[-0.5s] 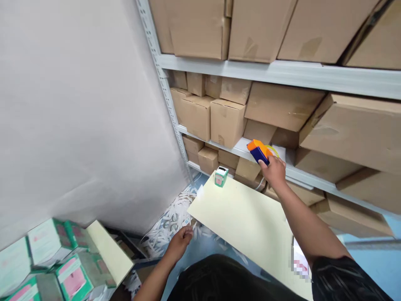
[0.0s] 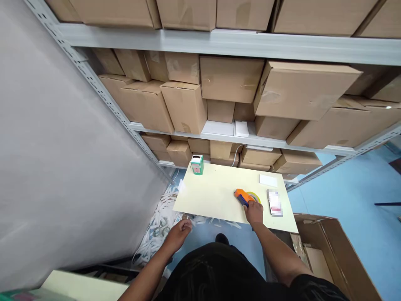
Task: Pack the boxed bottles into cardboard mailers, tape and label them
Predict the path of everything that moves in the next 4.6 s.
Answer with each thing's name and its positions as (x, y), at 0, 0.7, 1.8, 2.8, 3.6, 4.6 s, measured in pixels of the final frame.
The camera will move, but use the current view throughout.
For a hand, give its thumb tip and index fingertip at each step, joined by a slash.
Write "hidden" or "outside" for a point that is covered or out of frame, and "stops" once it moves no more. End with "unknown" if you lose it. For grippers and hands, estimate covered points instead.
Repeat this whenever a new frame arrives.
orange and blue tape dispenser: (246, 198) (254, 202) hidden hidden hidden hidden
left hand: (192, 227)/(192, 225) (189, 238)/(189, 235) unknown
right hand: (245, 205)/(248, 204) (224, 201)/(224, 196) outside unknown

